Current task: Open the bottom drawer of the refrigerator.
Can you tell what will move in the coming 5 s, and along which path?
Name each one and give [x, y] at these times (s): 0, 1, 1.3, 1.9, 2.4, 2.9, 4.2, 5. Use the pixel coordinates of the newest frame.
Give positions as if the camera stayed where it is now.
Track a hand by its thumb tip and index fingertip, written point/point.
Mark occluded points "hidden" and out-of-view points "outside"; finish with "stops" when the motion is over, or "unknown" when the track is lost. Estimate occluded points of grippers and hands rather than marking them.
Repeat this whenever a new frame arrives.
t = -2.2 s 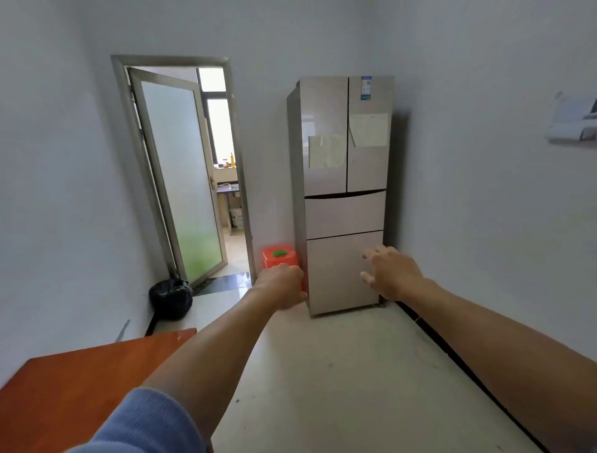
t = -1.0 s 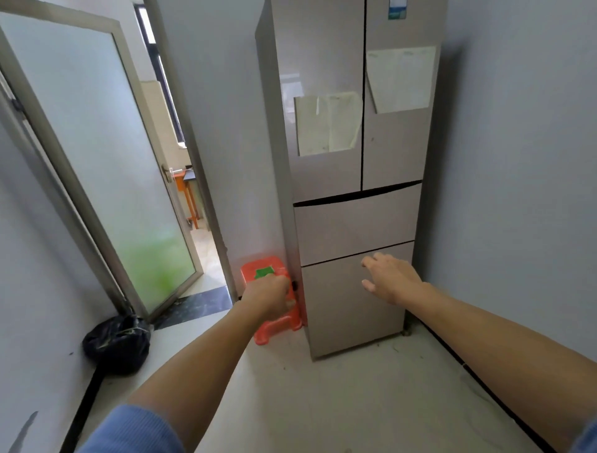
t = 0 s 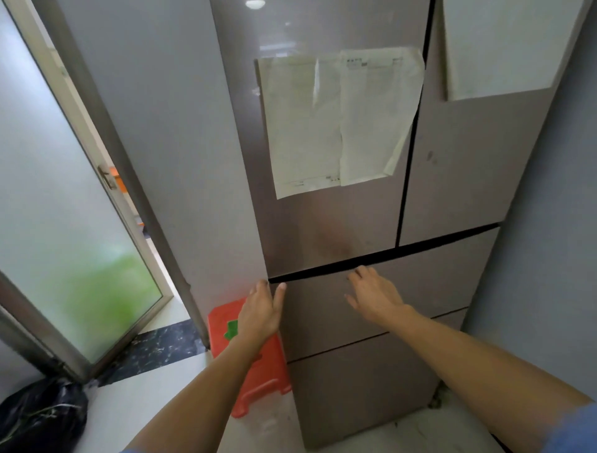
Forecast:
refrigerator compartment door: [384, 293] [410, 300] [450, 355] [566, 372] [580, 340] [580, 341] [548, 298] [548, 298]
clear plastic refrigerator drawer: hidden [342, 275] [342, 275] [342, 275] [342, 275] [342, 275] [357, 282] [364, 291]
left hand: [283, 283]/[270, 287] [320, 325]/[314, 364] [408, 369]/[395, 393] outside outside outside [324, 277]/[329, 280] [327, 288]/[340, 290]
right hand: [344, 291]/[349, 274] [395, 319]/[398, 324] [513, 370]/[511, 371] outside outside outside [424, 253]/[415, 257] [431, 262]/[418, 265]

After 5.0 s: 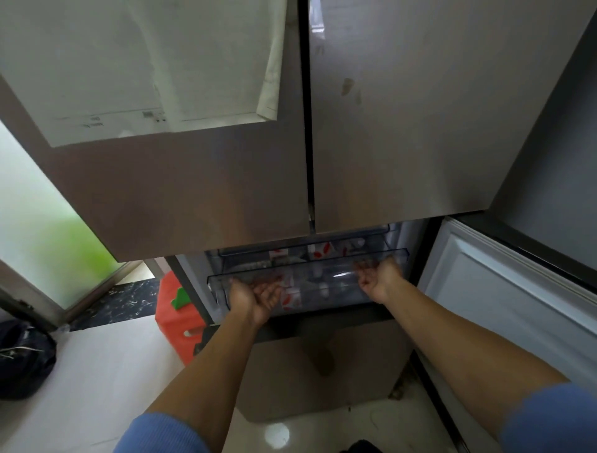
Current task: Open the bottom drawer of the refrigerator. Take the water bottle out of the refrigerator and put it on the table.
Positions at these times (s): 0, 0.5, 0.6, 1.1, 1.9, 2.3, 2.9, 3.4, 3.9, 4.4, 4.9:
clear plastic refrigerator drawer: [308, 278] [313, 309] [318, 316] [318, 323] [323, 326] [323, 326] [323, 326] [323, 326] [323, 326] [323, 326] hidden
water bottle with red and white label: hidden [270, 344] [270, 344] [270, 344] [278, 335] [370, 306] [373, 310] [349, 315] [252, 363] outside hidden
water bottle with red and white label: hidden [274, 306] [274, 306] [274, 306] [274, 306] [274, 306] [271, 308] [241, 309] [54, 406] hidden hidden
left hand: [235, 276]/[262, 279] [234, 341]/[267, 345] [237, 354]/[270, 360] [236, 359]/[263, 367] [213, 354]/[217, 372] [279, 296]/[274, 300] [333, 313]/[328, 290] [261, 277]/[251, 265] [5, 339]/outside unknown
right hand: [385, 255]/[367, 257] [422, 319]/[398, 326] [420, 334]/[398, 333] [409, 337]/[394, 359] [308, 303]/[320, 322] [398, 274]/[411, 291] [402, 278]/[405, 285] [347, 279]/[362, 274] [188, 288]/[224, 264] unknown

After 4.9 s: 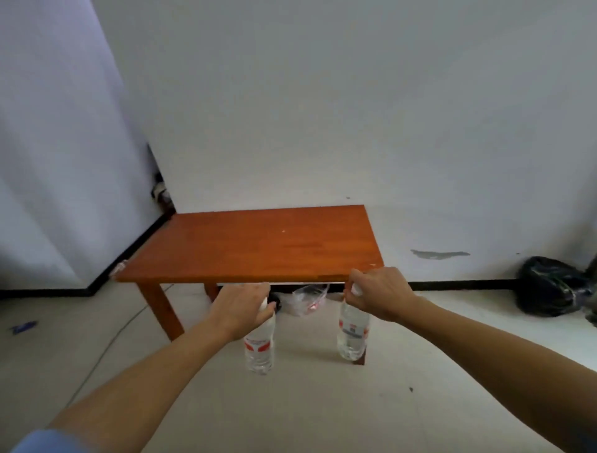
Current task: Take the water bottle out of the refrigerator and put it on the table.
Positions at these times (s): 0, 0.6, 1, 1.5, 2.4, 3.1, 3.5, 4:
water bottle with red and white label: [354, 325] [242, 256] [215, 236] [192, 211] [196, 200] [196, 200] [196, 200] hidden
water bottle with red and white label: [259, 341] [182, 285] [164, 260] [151, 225] [188, 207] [186, 205] [186, 205] hidden
left hand: [276, 302]/[262, 301] [183, 247]/[175, 250] [163, 223]/[156, 227] [152, 200]/[148, 200] [183, 188]/[184, 185] [173, 191]/[175, 191] [203, 198]/[208, 198] [259, 244]/[268, 243]
right hand: [339, 291]/[354, 288] [226, 230]/[236, 228] [197, 215]/[205, 213] [181, 194]/[190, 194] [190, 186]/[192, 183] [192, 189]/[197, 187] [218, 198]/[226, 197] [265, 261]/[279, 262]

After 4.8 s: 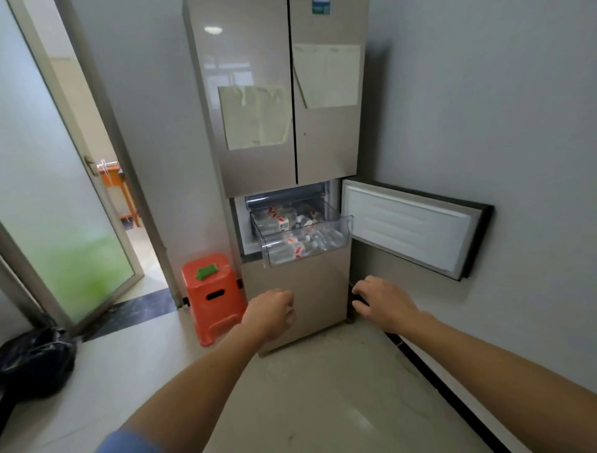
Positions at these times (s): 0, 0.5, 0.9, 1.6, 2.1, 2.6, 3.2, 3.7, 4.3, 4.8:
water bottle with red and white label: hidden [310, 220] [310, 220] [312, 233] [326, 221] [327, 220] [318, 204] [278, 201] [157, 362] outside
water bottle with red and white label: hidden hidden [277, 224] [277, 224] [275, 225] [282, 227] [272, 217] [239, 226] outside outside
left hand: [294, 307]/[291, 303] [301, 239]/[299, 238] [297, 222]/[294, 222] [285, 222]/[284, 225] [299, 215]/[302, 211] [304, 218]/[304, 217] [282, 200]/[277, 197] [242, 190]/[228, 198] [79, 428]/outside unknown
right hand: [352, 298]/[352, 289] [337, 228]/[338, 223] [323, 214]/[323, 211] [300, 222]/[303, 219] [324, 205]/[328, 206] [328, 204]/[336, 205] [314, 192]/[319, 190] [270, 183]/[272, 181] [129, 345]/[127, 335] outside

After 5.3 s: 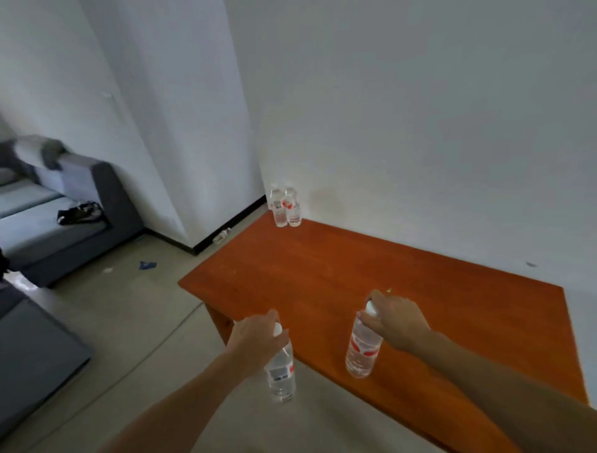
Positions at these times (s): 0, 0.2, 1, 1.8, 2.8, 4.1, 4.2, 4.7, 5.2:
water bottle with red and white label: [364, 344] [327, 300] [304, 207] [283, 180] hidden hidden hidden hidden hidden
water bottle with red and white label: [280, 368] [255, 314] [276, 215] [276, 194] hidden hidden hidden hidden hidden
left hand: [290, 325]/[279, 326] [267, 283]/[258, 284] [282, 206]/[279, 205] [293, 187]/[295, 185] [417, 395]/[420, 387] unknown
right hand: [356, 310]/[366, 302] [324, 271]/[334, 266] [306, 202]/[313, 202] [303, 200]/[315, 192] outside unknown

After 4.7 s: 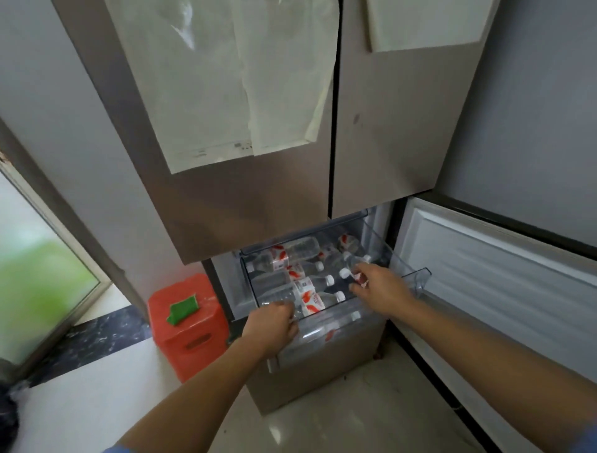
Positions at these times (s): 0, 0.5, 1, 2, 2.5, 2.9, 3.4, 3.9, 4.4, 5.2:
water bottle with red and white label: [285, 255] [287, 254] [289, 259] [311, 278] [326, 273] [324, 277] [296, 292] outside hidden hidden
water bottle with red and white label: hidden hidden hidden [362, 277] [365, 259] [378, 261] [368, 257] outside hidden hidden
left hand: [298, 317]/[292, 314] [280, 303]/[273, 306] [281, 304]/[273, 307] [282, 265]/[285, 270] [304, 249]/[298, 261] [313, 245]/[301, 256] [281, 252]/[269, 264] outside unknown
right hand: [350, 286]/[353, 276] [311, 241]/[316, 255] [306, 245]/[309, 255] [349, 274]/[351, 258] [343, 256]/[353, 253] [367, 243]/[377, 240] [345, 223]/[357, 220] outside/[273, 434] unknown

